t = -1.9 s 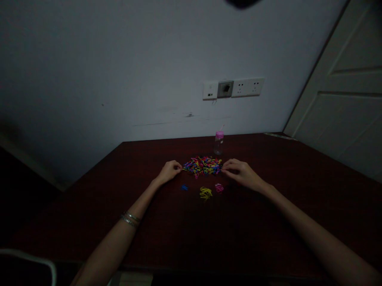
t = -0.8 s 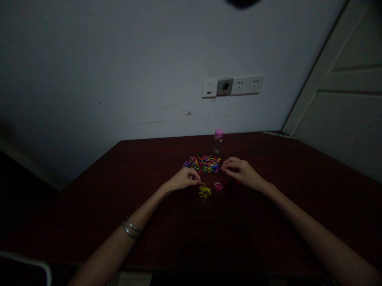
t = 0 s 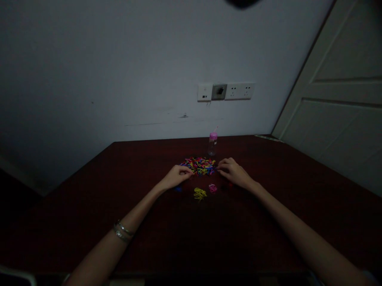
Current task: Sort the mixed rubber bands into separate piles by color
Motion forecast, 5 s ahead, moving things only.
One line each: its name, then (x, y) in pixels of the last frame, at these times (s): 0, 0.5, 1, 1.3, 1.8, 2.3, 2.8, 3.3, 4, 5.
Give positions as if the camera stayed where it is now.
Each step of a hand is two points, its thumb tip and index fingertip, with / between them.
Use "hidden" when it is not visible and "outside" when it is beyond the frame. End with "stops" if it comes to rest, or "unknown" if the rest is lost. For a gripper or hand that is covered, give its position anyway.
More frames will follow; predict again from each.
pink rubber band: hidden hidden (213, 167) (213, 168) (214, 184) (213, 186) hidden hidden hidden hidden
black rubber band: hidden hidden hidden hidden hidden hidden hidden (178, 171) (177, 171) (202, 179)
left hand: (192, 175)/(194, 177) (188, 169)/(190, 170) (186, 169)/(189, 170) (186, 169)/(188, 171) (186, 170)/(188, 171) (186, 170)/(187, 171) (176, 166)/(177, 167) (176, 171)/(178, 170) (175, 172)/(177, 172) (199, 179)/(200, 182)
right hand: (219, 171)/(216, 171) (215, 173)/(212, 172) (217, 169)/(216, 169) (219, 169)/(218, 170) (217, 184)/(216, 184) (218, 184)/(216, 183) (228, 167)/(226, 168) (227, 169)/(225, 170) (227, 169)/(225, 170) (210, 182)/(205, 178)

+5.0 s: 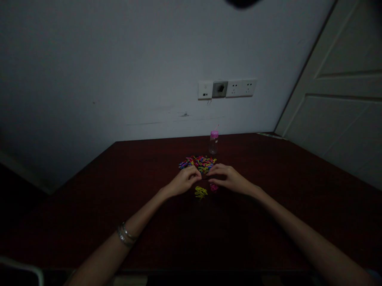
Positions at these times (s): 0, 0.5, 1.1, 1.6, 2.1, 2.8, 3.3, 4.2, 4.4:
black rubber band: (202, 178) (206, 180) (224, 180) (223, 184) (224, 185) hidden hidden hidden hidden
black rubber band: hidden hidden hidden hidden hidden (184, 173) (184, 174) (191, 172) (201, 177)
left hand: (200, 178)/(200, 181) (203, 181)/(204, 180) (189, 168)/(190, 168) (188, 167)/(189, 168) (187, 167)/(188, 168) (183, 174)/(184, 173) (182, 174)/(184, 174) (190, 172)/(190, 174) (199, 176)/(199, 180)
right hand: (211, 182)/(206, 177) (212, 181)/(208, 180) (226, 180)/(223, 180) (226, 182)/(223, 182) (225, 182)/(223, 183) (226, 169)/(224, 170) (229, 170)/(226, 171) (218, 172)/(213, 169) (211, 180)/(206, 174)

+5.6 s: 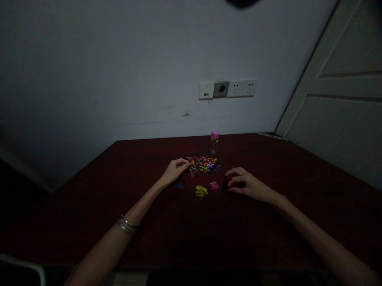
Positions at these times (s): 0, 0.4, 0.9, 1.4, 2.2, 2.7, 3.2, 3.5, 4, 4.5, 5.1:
yellow rubber band: hidden hidden hidden hidden (184, 172) (192, 171) (202, 178) (203, 178) (202, 188) hidden hidden
left hand: (190, 164)/(190, 166) (188, 164)/(189, 166) (180, 166)/(181, 165) (185, 168)/(186, 165) (183, 171)/(183, 172) (190, 171)/(191, 172) (199, 177)/(200, 178) (199, 177)/(200, 176) (178, 160)/(178, 161) (177, 167)/(178, 166) (178, 169)/(179, 169)
right hand: (230, 190)/(229, 189) (230, 191)/(228, 188) (223, 161)/(221, 162) (222, 164)/(219, 165) (221, 167)/(218, 168) (215, 170)/(211, 167) (208, 179)/(205, 179) (207, 179)/(206, 180) (204, 190)/(202, 189) (210, 178)/(208, 179) (213, 176)/(210, 177)

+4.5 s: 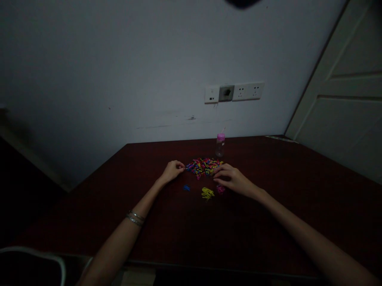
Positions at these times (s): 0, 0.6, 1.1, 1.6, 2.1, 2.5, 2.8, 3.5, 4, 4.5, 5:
black rubber band: hidden hidden (186, 171) (183, 169) (189, 165) (208, 177) (210, 178) (230, 184) hidden hidden hidden
left hand: (184, 169)/(185, 168) (184, 171)/(186, 170) (184, 172)/(186, 172) (182, 168)/(184, 169) (188, 165)/(189, 166) (205, 177)/(206, 179) (207, 179)/(208, 181) (192, 165)/(192, 166) (186, 165)/(187, 165) (186, 171)/(185, 170) (183, 170)/(185, 170)
right hand: (216, 180)/(214, 181) (219, 178)/(216, 179) (219, 178)/(216, 179) (219, 178)/(216, 179) (220, 174)/(216, 173) (216, 180)/(213, 177) (216, 180)/(214, 181) (232, 183)/(232, 186) (231, 174)/(229, 175) (228, 175)/(226, 176) (228, 175)/(226, 177)

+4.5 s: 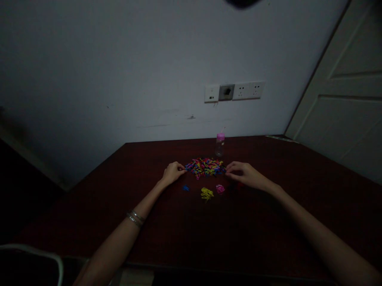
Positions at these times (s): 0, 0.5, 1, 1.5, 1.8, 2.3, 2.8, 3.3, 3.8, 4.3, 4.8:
blue rubber band: (187, 171) (185, 170) (188, 165) (210, 178) (210, 181) (193, 182) (186, 187) hidden hidden hidden hidden
blue rubber band: hidden hidden hidden hidden hidden hidden hidden hidden (184, 166) (184, 165) (197, 166)
left hand: (185, 171)/(184, 170) (183, 170)/(184, 170) (186, 165)/(188, 166) (205, 179)/(208, 181) (207, 181)/(209, 183) (180, 160)/(182, 161) (178, 161)/(180, 162) (180, 166)/(181, 166) (183, 165)/(183, 165) (181, 164)/(183, 164) (196, 165)/(197, 166)
right hand: (228, 175)/(226, 176) (228, 175)/(226, 177) (228, 174)/(224, 173) (216, 181)/(210, 178) (215, 182)/(212, 183) (197, 183)/(195, 183) (189, 186)/(189, 186) (214, 175)/(211, 176) (220, 173)/(217, 175) (221, 173)/(218, 174) (218, 174)/(214, 170)

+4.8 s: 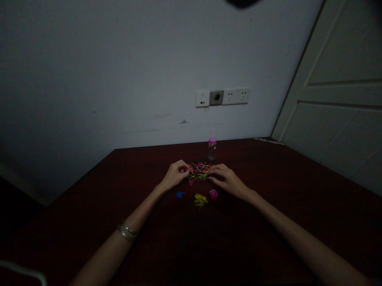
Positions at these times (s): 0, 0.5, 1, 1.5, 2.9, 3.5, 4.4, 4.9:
blue rubber band: (190, 172) (204, 179) (199, 184) (181, 195) hidden hidden hidden hidden
blue rubber band: hidden hidden hidden hidden (219, 174) (219, 171) (204, 181) (182, 188)
left hand: (189, 171)/(190, 172) (201, 180)/(203, 181) (178, 164)/(178, 166) unknown
right hand: (211, 179)/(207, 175) (208, 181)/(205, 180) (200, 184)/(199, 183) (184, 196)/(181, 193) (221, 176)/(220, 177) (222, 173)/(220, 175) (209, 183)/(206, 185) (218, 176)/(213, 174)

